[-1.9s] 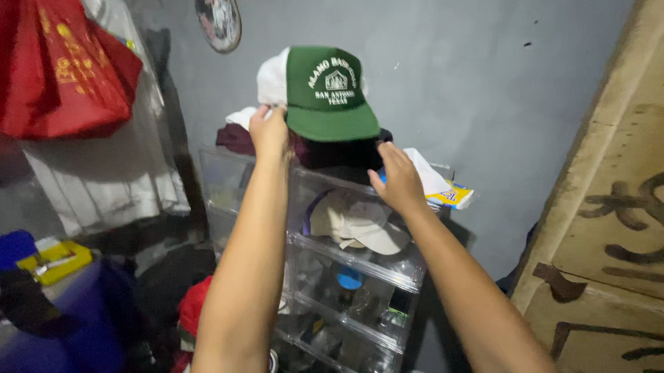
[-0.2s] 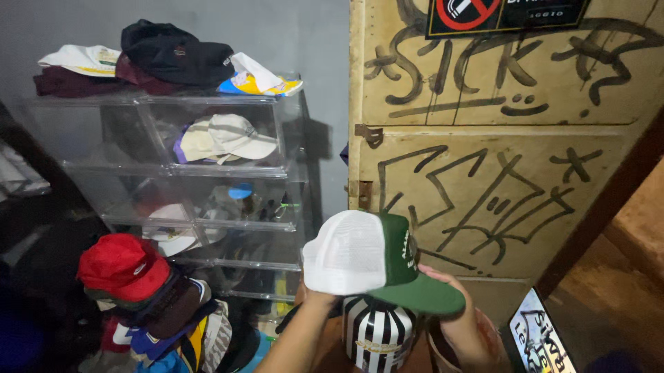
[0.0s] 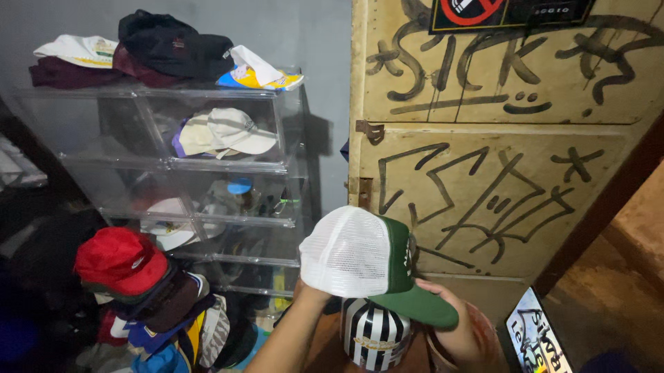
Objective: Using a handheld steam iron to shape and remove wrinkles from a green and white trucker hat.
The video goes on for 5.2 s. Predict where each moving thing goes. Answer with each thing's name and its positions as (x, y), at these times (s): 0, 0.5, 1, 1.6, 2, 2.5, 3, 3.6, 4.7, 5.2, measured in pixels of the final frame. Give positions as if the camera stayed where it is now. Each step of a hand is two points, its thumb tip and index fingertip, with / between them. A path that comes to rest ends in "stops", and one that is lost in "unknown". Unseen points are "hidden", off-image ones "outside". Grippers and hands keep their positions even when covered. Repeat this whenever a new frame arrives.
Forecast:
green and white trucker hat: (371, 261) (376, 236) (394, 229) (385, 238) (402, 228) (439, 233) (409, 281) (397, 282) (360, 299) (349, 274)
black and white striped hat mold: (375, 336) (375, 336) (375, 336) (375, 336) (379, 301) (365, 283) (329, 225) (323, 240) stops
black cloth: hidden (301, 301) (301, 301) (301, 301) (301, 301) (301, 301) (301, 301) (301, 301) (320, 291) (360, 311)
left hand: (332, 247)/(335, 237) (367, 270)/(371, 257) (327, 286)/(326, 271) (334, 276)/(342, 269) (380, 334)/(343, 270) (363, 312)/(343, 266) (339, 248)/(319, 217) (334, 278)/(307, 257) (302, 303)/(305, 295) (344, 304)/(346, 309)
right hand: (422, 302)/(418, 285) (448, 292)/(433, 255) (439, 287)/(434, 270) (435, 294)/(425, 277) (451, 293)/(447, 277) (494, 294)/(487, 290) (458, 328)/(462, 300) (443, 350)/(438, 332) (387, 354)/(384, 338) (385, 329)/(381, 313)

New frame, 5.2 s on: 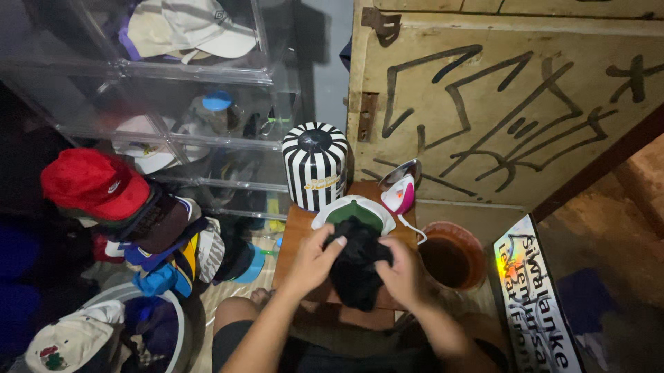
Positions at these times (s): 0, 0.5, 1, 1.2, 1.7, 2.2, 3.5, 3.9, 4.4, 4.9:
black cloth: (356, 261) (371, 270) (382, 276) (378, 276) (386, 282) (372, 304) (355, 287) (366, 301) (364, 302) (355, 272)
left hand: (337, 238)/(339, 243) (361, 254)/(363, 242) (375, 255)/(372, 234) (375, 257)/(373, 228) (376, 264)/(378, 242) (378, 272)/(381, 267) (300, 261)/(299, 262) (296, 279)/(290, 284) (295, 273)/(291, 275) (312, 231)/(305, 230)
right hand: (380, 262)/(377, 245) (392, 273)/(384, 236) (414, 249)/(404, 237) (413, 253)/(413, 241) (423, 258)/(420, 253) (388, 284)/(393, 284) (434, 267)/(426, 262) (461, 286)/(450, 279) (439, 286)/(439, 292) (404, 239)/(408, 244)

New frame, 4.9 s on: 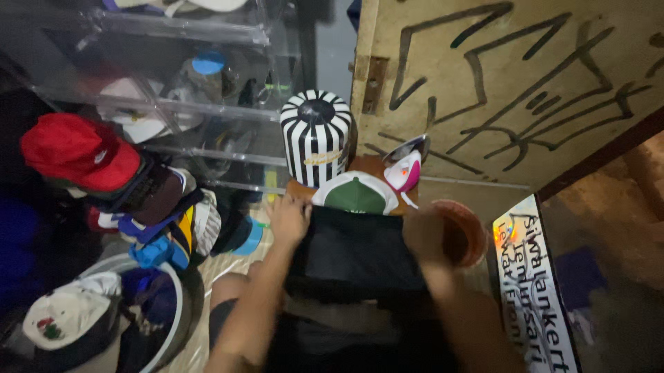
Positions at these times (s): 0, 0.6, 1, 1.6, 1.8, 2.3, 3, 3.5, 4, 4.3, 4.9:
pink and white iron: (405, 165) (405, 165) (405, 165) (405, 165) (405, 165) (405, 165) (454, 172) (400, 220) (359, 241) (356, 239) (354, 234)
left hand: (311, 208)/(303, 207) (340, 247)/(336, 240) (359, 272)/(343, 240) (345, 249)/(339, 225) (336, 241)/(334, 232) (336, 240)/(336, 230) (336, 240)/(336, 230) (330, 227)/(331, 221) (323, 217)/(329, 212) (315, 222)/(320, 212) (314, 217)/(317, 215)
right hand: (406, 218)/(411, 223) (376, 245)/(379, 242) (360, 256)/(364, 236) (360, 249)/(370, 224) (365, 239)/(372, 224) (401, 198)/(419, 191) (458, 192)/(470, 187) (408, 216)/(413, 211) (352, 248)/(367, 239) stops

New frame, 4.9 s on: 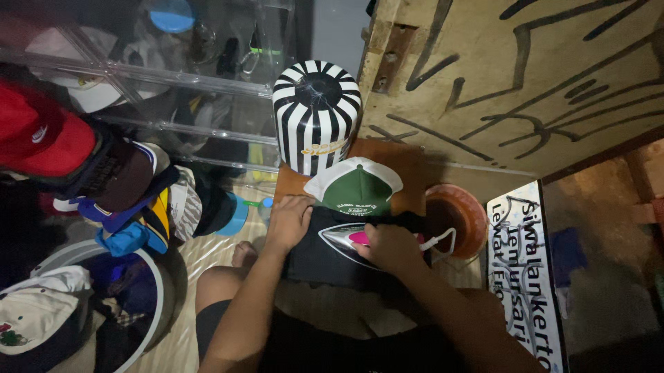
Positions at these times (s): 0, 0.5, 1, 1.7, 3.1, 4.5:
pink and white iron: (363, 242) (363, 242) (364, 242) (365, 242) (366, 242) (442, 227)
left hand: (312, 208)/(314, 205) (311, 209)/(312, 204) (301, 198)/(301, 200) (298, 196)/(298, 198) (318, 201)/(314, 180) (317, 199)/(314, 189)
right hand: (356, 249)/(372, 240) (355, 248)/(372, 237) (356, 249)/(373, 238) (356, 248)/(373, 237) (356, 249)/(374, 240) (438, 223)/(451, 198)

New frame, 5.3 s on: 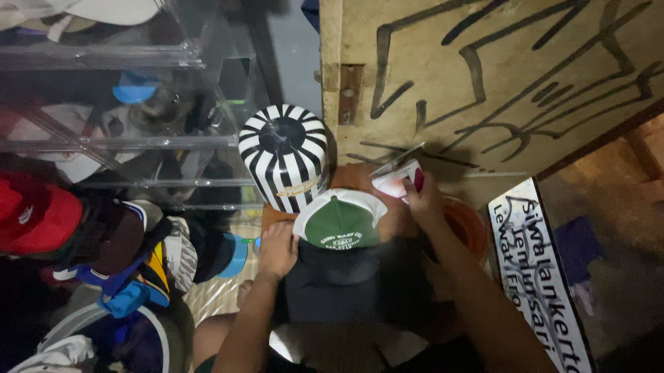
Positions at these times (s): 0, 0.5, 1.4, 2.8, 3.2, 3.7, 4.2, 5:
black cloth: (351, 282) (346, 285) (360, 302) (347, 250) (343, 261) (339, 255) stops
pink and white iron: (398, 176) (398, 175) (398, 175) (398, 175) (398, 175) (398, 175) (398, 175) (419, 173)
left hand: (298, 237)/(295, 233) (304, 257)/(301, 242) (274, 266)/(272, 259) (281, 173)/(269, 169) (290, 224)/(276, 202) (325, 292)/(301, 255) (331, 299)/(315, 259) (349, 322)/(337, 272)
right hand: (408, 180)/(419, 180) (394, 260)/(394, 248) (443, 252)/(450, 239) (398, 158)/(405, 160) (371, 219)/(373, 188) (357, 284)/(377, 247) (374, 258)/(381, 242) (434, 179)/(443, 172)

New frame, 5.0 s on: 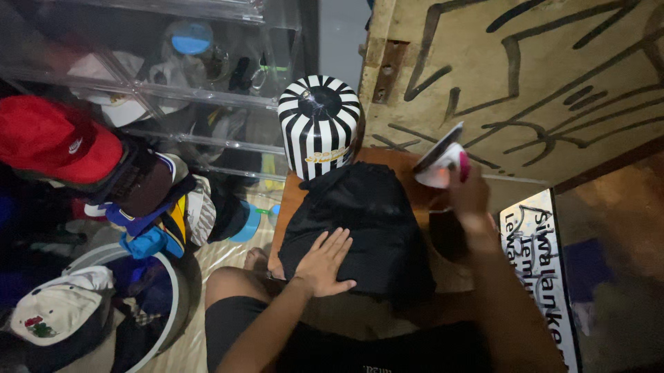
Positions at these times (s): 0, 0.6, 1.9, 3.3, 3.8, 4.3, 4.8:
pink and white iron: (442, 161) (412, 238) (368, 249) (375, 243) (374, 244) (376, 239) (372, 252)
left hand: (355, 286)/(350, 241) (328, 249)/(335, 229) (321, 248)/(333, 231) (320, 246)/(333, 230) (319, 246)/(334, 230) (318, 248)/(334, 231) (299, 216)/(302, 209)
right hand: (456, 169)/(465, 165) (432, 232)/(434, 221) (369, 245)/(388, 241) (374, 244)/(393, 239) (376, 243)/(393, 239) (374, 239)/(395, 241) (365, 245)/(386, 254)

